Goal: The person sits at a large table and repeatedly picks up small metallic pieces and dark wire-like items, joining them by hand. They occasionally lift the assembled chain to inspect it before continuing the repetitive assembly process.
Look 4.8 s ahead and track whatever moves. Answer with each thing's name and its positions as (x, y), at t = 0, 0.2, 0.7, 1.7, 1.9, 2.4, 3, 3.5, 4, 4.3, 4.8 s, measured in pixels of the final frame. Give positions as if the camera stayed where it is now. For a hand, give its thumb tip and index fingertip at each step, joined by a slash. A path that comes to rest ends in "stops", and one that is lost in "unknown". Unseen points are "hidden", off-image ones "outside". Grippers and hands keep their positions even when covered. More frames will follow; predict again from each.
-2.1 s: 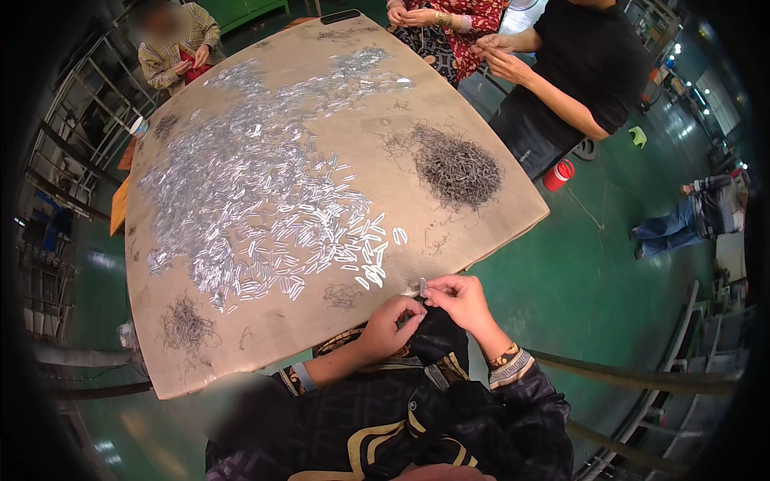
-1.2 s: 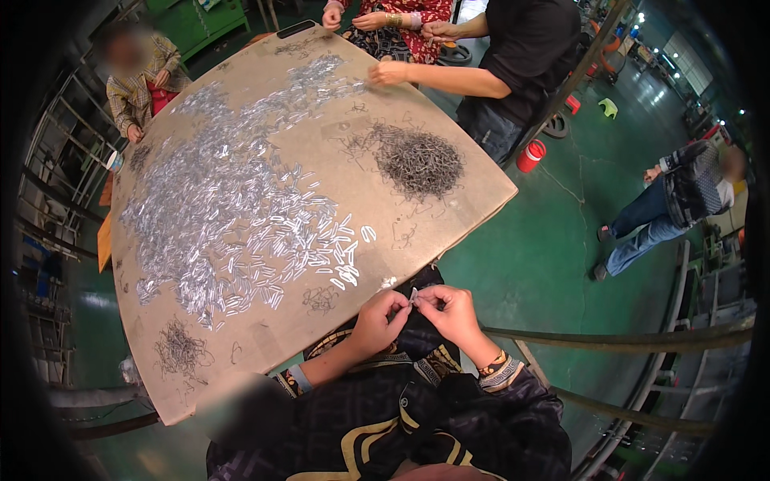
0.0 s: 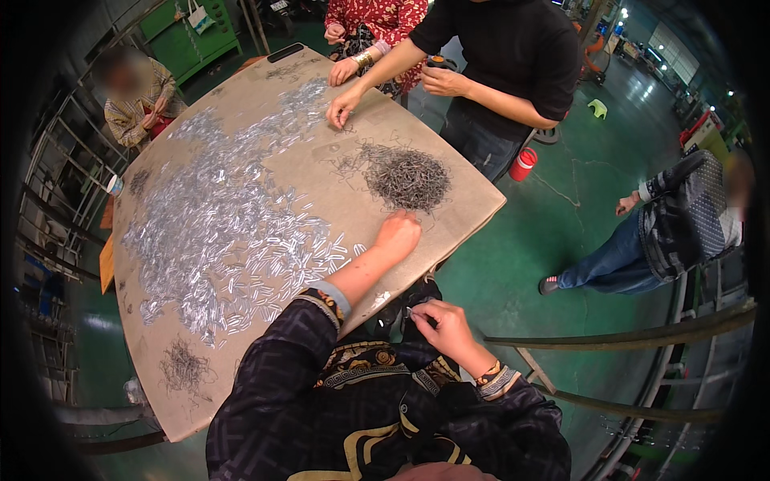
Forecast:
chain of metal clips and wire hooks: (407, 315) (408, 316) (408, 312) (397, 328) (399, 328) (400, 327) (401, 315) (401, 312) (406, 314) (409, 314) (411, 312)
silver metal clip: (360, 249) (360, 249) (360, 249) (360, 249) (360, 249) (358, 253) (390, 279) (398, 308) (405, 312) (409, 311) (413, 309)
left hand: (412, 231)/(408, 230) (425, 230)/(421, 229) (404, 301)/(402, 300) (394, 331)/(395, 326) (389, 335)/(391, 331) (392, 332)/(392, 329) (395, 320)/(393, 317) (399, 320)/(394, 317) (386, 239)/(386, 237) (399, 207)/(394, 188) (385, 166)/(378, 150)
right hand: (414, 317)/(416, 313) (417, 319)/(417, 314) (416, 313)/(417, 309) (386, 280)/(387, 271) (369, 257)/(367, 253) (370, 249)/(368, 245) (397, 285)/(396, 280) (409, 311)/(407, 305) (414, 316)/(412, 310) stops

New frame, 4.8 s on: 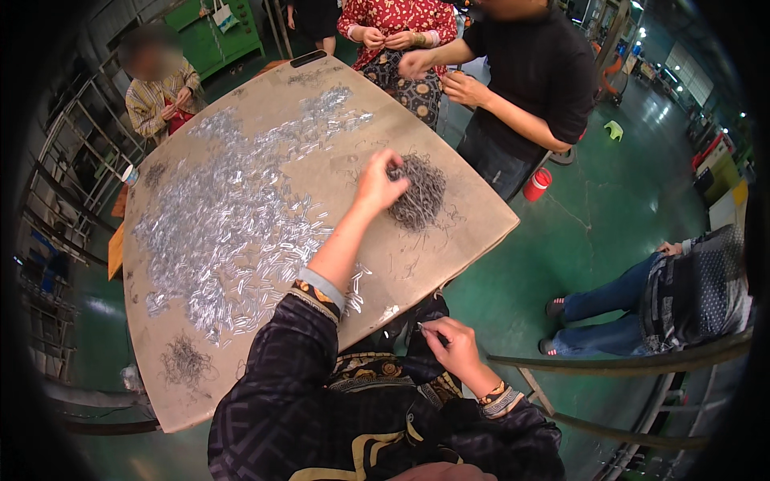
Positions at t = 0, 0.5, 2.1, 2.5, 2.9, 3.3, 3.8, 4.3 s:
pile of dark wire hooks: (413, 192) (391, 192) stops
silver metal clip: (421, 326) hidden (404, 331) stops
left hand: (402, 181)/(396, 165) (420, 237)/(430, 227) (381, 246)/(379, 243) (380, 257)/(380, 259) (385, 295)/(384, 295) (381, 281)/(380, 278) (377, 267)/(376, 264) (393, 311)/(390, 310)

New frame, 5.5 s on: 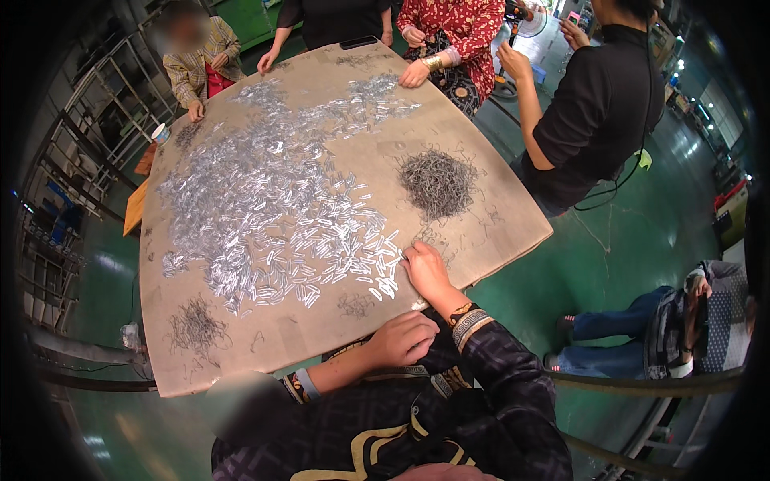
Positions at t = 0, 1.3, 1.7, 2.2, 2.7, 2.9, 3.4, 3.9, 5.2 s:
chain of metal clips and wire hooks: (434, 331) (442, 321) (447, 317) (450, 316) (442, 319) (440, 319) (436, 332) (432, 338) (442, 323)
silver metal clip: (402, 256) (444, 314) (450, 313) (453, 312) (444, 315) (443, 316) hidden hidden hidden
silver metal clip: hidden hidden hidden hidden hidden hidden hidden (395, 276) (443, 313)
left hand: (429, 340)/(431, 335) (439, 328)/(437, 322) (421, 268)/(420, 265) (410, 251)/(409, 250) (435, 319)/(435, 317) (434, 317)/(434, 315) (430, 337)/(432, 332) (429, 342)/(430, 338) (439, 328)/(437, 322)
right hand: (404, 264)/(409, 260) (451, 321)/(451, 316) (455, 322)/(456, 317) (458, 320)/(458, 315) (449, 322)/(450, 317) (446, 324)/(447, 318) (422, 295)/(424, 291) (394, 285)/(396, 281) (449, 316)/(449, 313)

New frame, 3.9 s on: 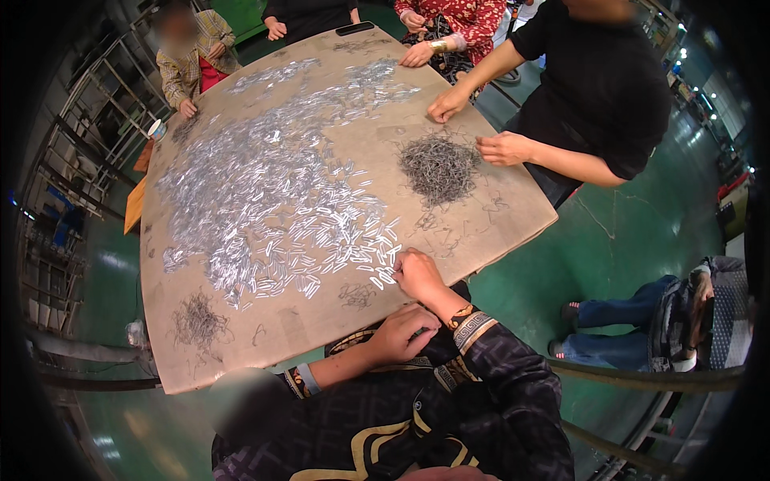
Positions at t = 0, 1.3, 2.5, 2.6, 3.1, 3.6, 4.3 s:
chain of metal clips and wire hooks: (436, 328) (445, 312) (441, 309) (440, 310) (443, 310) (438, 326) (436, 311)
silver metal clip: (397, 265) (446, 303) (443, 303) (442, 304) hidden hidden hidden
silver metal clip: hidden hidden hidden hidden hidden (393, 270) (437, 294)
left hand: (432, 332)/(433, 329) (442, 317)/(440, 311) (438, 300)/(435, 298) (436, 303)/(433, 301) (434, 318)/(437, 314) (433, 334)/(432, 331) (432, 315)/(432, 309)
right hand: (396, 274)/(398, 269) (452, 306)/(453, 302) (449, 308)/(450, 303) (447, 309)/(448, 304) (448, 306)/(448, 303) (390, 277)/(394, 270) (440, 295)/(439, 293)

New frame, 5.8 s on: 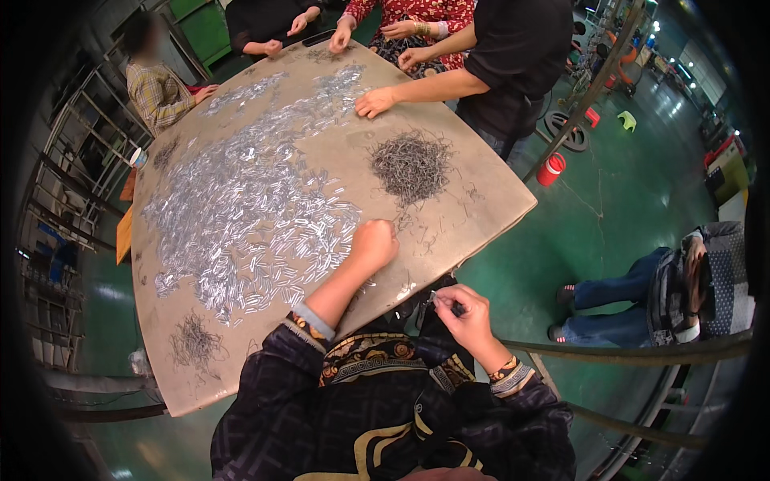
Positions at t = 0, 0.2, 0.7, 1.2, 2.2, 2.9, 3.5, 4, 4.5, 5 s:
chain of metal clips and wire hooks: (430, 301) (431, 302) (424, 298) (425, 309) (425, 303) (428, 298) (427, 299) (425, 299) (421, 303) (416, 312)
left hand: (391, 236)/(389, 236) (402, 257)/(401, 256) (418, 299)/(417, 295) (418, 318)/(420, 312) (422, 311)/(419, 306) (410, 264)/(411, 261) (433, 231)/(432, 232) (422, 256)/(421, 254) (415, 297)/(414, 293) (410, 311)/(412, 308)
right hand: (437, 301)/(438, 296) (438, 303)/(439, 295) (430, 304)/(431, 294) (413, 275)/(412, 264) (428, 290)/(429, 288) (434, 298)/(437, 293) (434, 301)/(435, 299) (432, 301)/(433, 296) (427, 304)/(429, 299) (418, 277)/(416, 269)

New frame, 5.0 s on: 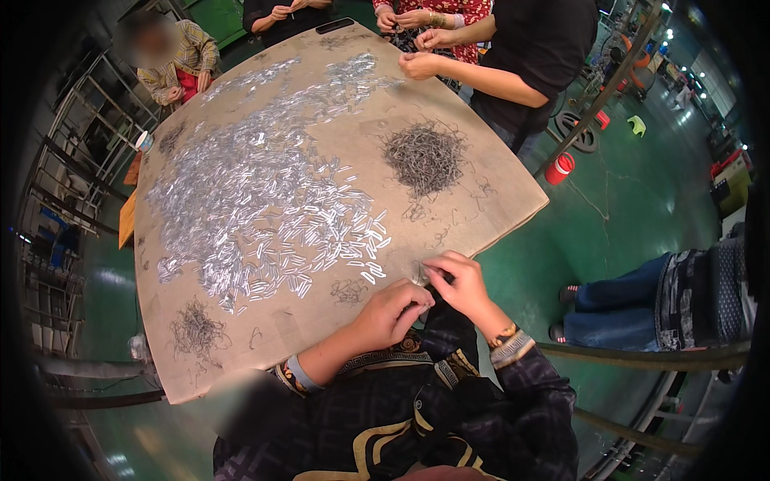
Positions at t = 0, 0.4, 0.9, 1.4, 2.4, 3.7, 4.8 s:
chain of metal clips and wire hooks: (428, 308) (431, 319) (431, 317) (437, 299) (445, 297) (439, 298) (423, 314)
silver metal clip: hidden hidden (388, 233) (441, 279) (447, 293) (440, 294) hidden
left hand: (421, 306)/(424, 303) (424, 324)/(425, 320) (426, 321)/(426, 315) (432, 302)/(431, 297) (434, 227)/(429, 226) (433, 293)/(428, 292) (420, 321)/(420, 317)
right hand: (430, 272)/(428, 264) (393, 253)/(390, 248) (396, 244)/(394, 241) (444, 282)/(444, 279) (451, 298)/(451, 292) (445, 300)/(446, 295) (378, 269)/(378, 262)

